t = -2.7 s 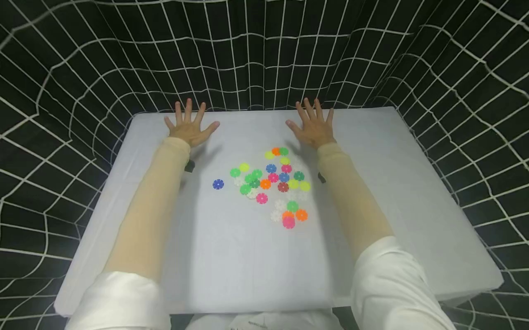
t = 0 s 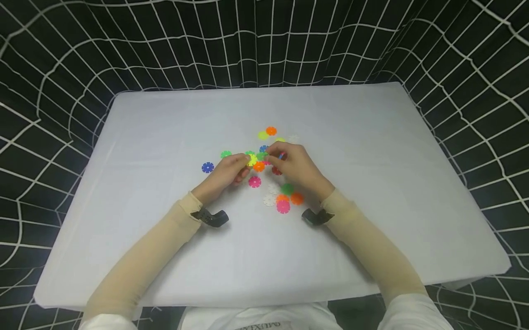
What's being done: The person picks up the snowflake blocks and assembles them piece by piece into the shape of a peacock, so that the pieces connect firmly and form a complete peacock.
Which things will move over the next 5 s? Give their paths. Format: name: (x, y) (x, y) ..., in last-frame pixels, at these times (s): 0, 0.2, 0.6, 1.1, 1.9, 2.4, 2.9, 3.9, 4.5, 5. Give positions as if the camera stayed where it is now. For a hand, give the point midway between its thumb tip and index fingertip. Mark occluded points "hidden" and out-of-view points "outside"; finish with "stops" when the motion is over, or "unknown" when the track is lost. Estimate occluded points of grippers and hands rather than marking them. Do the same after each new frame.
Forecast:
yellow snowflake block: (252, 159) (252, 164) (249, 169) (248, 171) (246, 172) (238, 165) (239, 164) (239, 167) stops
light green snowflake block: (261, 156) (261, 159) (257, 164) (254, 166) (250, 165) (243, 160) (243, 158) (241, 160) (238, 160) (236, 162)
pink snowflake block: (267, 161) (267, 161) (267, 161) (267, 161) (267, 161) (267, 161) (267, 160) (261, 162) (246, 163) (243, 166)
left hand: (254, 165) (252, 168) (250, 173) (248, 174) (248, 173) (241, 166) (243, 167) stops
right hand: (269, 158) (269, 161) (267, 165) (263, 168) (259, 166) (270, 157) (274, 162) (269, 165) (253, 165) (250, 168)

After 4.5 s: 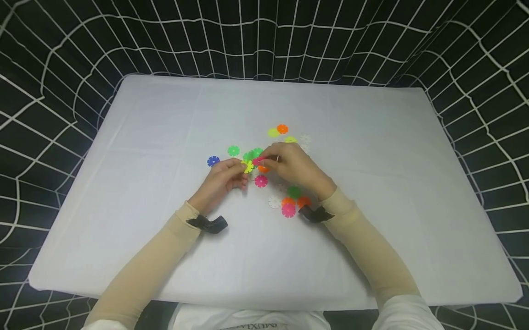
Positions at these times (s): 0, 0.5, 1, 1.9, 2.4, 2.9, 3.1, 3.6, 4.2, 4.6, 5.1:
light green snowflake block: (249, 159) (247, 160) (245, 153) (243, 154) (245, 158) (239, 153) (240, 153) (236, 154) (239, 160) (235, 154) (234, 154)
pink snowflake block: (257, 161) (254, 165) (252, 156) (251, 154) (253, 158) (249, 152) (249, 152) (244, 148) (245, 153) (241, 149) (240, 149)
pink snowflake block: (261, 182) (261, 182) (260, 181) (255, 160) (255, 165) (253, 160) (255, 159) (253, 152) (253, 157) (249, 152) (248, 152)
orange snowflake block: (264, 169) (264, 169) (264, 169) (264, 169) (263, 168) (263, 167) (264, 169) (258, 164) (254, 163) stops
right hand: (264, 164) (260, 167) (266, 183) (262, 165) (259, 168) (270, 171) (271, 171) (266, 168) (261, 168) (261, 172) (265, 182)

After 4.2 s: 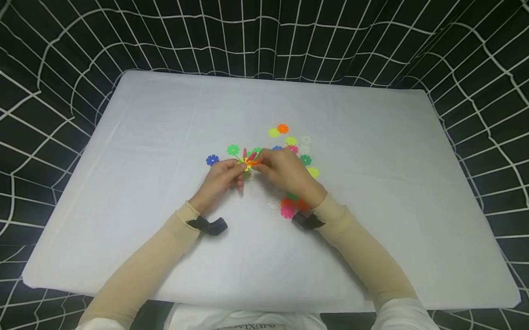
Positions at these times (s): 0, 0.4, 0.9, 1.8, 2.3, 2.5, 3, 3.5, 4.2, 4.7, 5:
yellow snowflake block: (247, 165) (244, 160) (243, 160) (243, 158) (244, 159) (244, 160) (239, 157) (237, 154) stops
light green snowflake block: (239, 159) (235, 153) (234, 153) (233, 153) (234, 154) (234, 155) (230, 153) (227, 151) (223, 151) stops
pink snowflake block: (245, 153) (241, 149) (240, 149) (239, 147) (240, 147) (239, 149) (234, 146) (231, 145) (227, 144) stops
pink snowflake block: (253, 157) (249, 152) (248, 151) (246, 148) (247, 150) (246, 150) (242, 147) (240, 144) (235, 142) stops
orange snowflake block: (254, 163) (253, 160) (253, 160) (251, 154) (252, 157) (251, 157) (248, 154) (246, 150) (243, 147) stops
white snowflake block: (250, 176) (250, 176) (251, 172) (253, 163) (250, 164) (250, 165) (247, 163) (246, 158) (244, 155) (243, 154) (242, 159)
yellow snowflake block: hidden hidden (260, 181) (260, 181) (260, 181) (260, 181) (260, 181) (262, 177) (257, 156) stops
left hand: (250, 170) (248, 166) (246, 165) (246, 164) (246, 165) (248, 166) (244, 163) (244, 162) stops
right hand: (261, 168) (260, 173) (265, 182) (261, 167) (260, 168) (259, 169) (260, 174) (268, 179) (260, 158) stops

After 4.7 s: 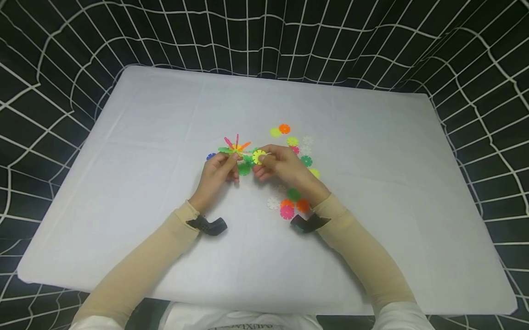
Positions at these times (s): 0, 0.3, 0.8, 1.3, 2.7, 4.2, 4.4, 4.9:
white snowflake block: (246, 154) (244, 158) (246, 158) (245, 159) (240, 164) stops
yellow snowflake block: (259, 157) (259, 156) (258, 158) (255, 157) (246, 168) (248, 166) stops

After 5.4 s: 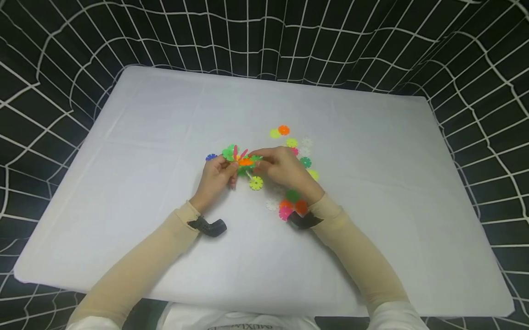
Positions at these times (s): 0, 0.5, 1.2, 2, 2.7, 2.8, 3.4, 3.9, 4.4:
yellow snowflake block: (237, 162) (228, 152) (238, 153) (232, 153) (230, 154) (232, 155) (241, 161) stops
light green snowflake block: (227, 155) (218, 147) (226, 150) (222, 148) (222, 147) (223, 147) (235, 151) stops
pink snowflake block: (236, 151) (223, 141) (231, 144) (230, 142) (230, 143) (232, 144) (243, 151) stops
pink snowflake block: (244, 154) (231, 142) (240, 143) (238, 145) (238, 146) (240, 147) (249, 157) stops
orange snowflake block: (245, 162) (235, 150) (244, 149) (239, 153) (235, 154) (238, 157) (247, 165) stops
white snowflake block: (249, 175) (249, 168) (249, 159) (239, 161) (237, 163) (238, 165) (243, 172) stops
yellow snowflake block: (256, 182) (256, 184) (261, 159) (245, 168) (243, 171) (244, 172) (248, 180) stops
light green snowflake block: (255, 159) (246, 146) (253, 143) (251, 154) (249, 156) (251, 158) (259, 170) (255, 175) (256, 174)
dark green snowflake block: (252, 165) (252, 165) (252, 165) (252, 165) (264, 178) (265, 177) (261, 151) (259, 156) (260, 157)
left hand: (244, 165) (235, 157) (241, 160) (235, 158) (234, 158) (235, 160) (242, 165) stops
right hand: (257, 160) (257, 173) (255, 162) (259, 152) (270, 179) (270, 179) (264, 150) (260, 156) (259, 156)

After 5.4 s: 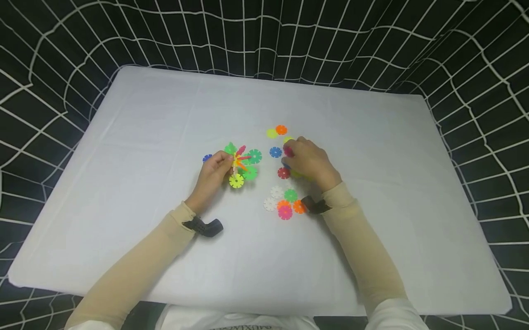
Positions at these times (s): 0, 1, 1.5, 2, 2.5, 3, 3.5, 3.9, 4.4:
yellow snowflake block: (235, 161) (237, 162) (238, 159) (238, 160) (237, 159) (237, 158) (235, 157) (241, 165) (243, 172)
light green snowflake block: (231, 148) (231, 150) (228, 149) (228, 151) (227, 151) (226, 150) (227, 150) (235, 154) (245, 159)
pink snowflake block: (241, 150) (242, 151) (238, 147) (237, 150) (236, 148) (235, 147) (235, 145) (246, 154) (252, 163)
pink snowflake block: (244, 158) (246, 158) (244, 153) (244, 154) (243, 153) (242, 151) (242, 150) (250, 163) (253, 171)
orange snowflake block: (241, 165) (243, 166) (244, 160) (244, 161) (244, 159) (245, 159) (243, 158) (247, 171) (248, 177)
white snowflake block: (235, 171) (237, 172) (241, 167) (243, 167) (243, 166) (242, 165) (240, 164) (241, 176) (241, 181)
yellow snowflake block: (236, 181) (239, 182) (244, 178) (248, 177) (248, 175) (248, 172) (245, 173) (243, 185) (240, 190)
light green snowflake block: (251, 172) (253, 173) hidden hidden hidden (254, 161) (254, 160) (256, 177) (255, 186)
dark green snowflake block: (255, 156) (256, 156) (252, 147) (248, 150) (247, 148) (247, 147) (250, 145) (260, 160) (264, 172)
blue snowflake block: (275, 152) (272, 156) hidden hidden hidden hidden (274, 156) (274, 159) (261, 154)
left hand: (239, 161) (239, 163) (238, 162) (239, 166) (240, 166) (238, 164) (237, 162) (241, 168) (246, 171)
right hand: (289, 156) (280, 157) (249, 173) (253, 174) (252, 170) (260, 157) (287, 153) (279, 157) (265, 151)

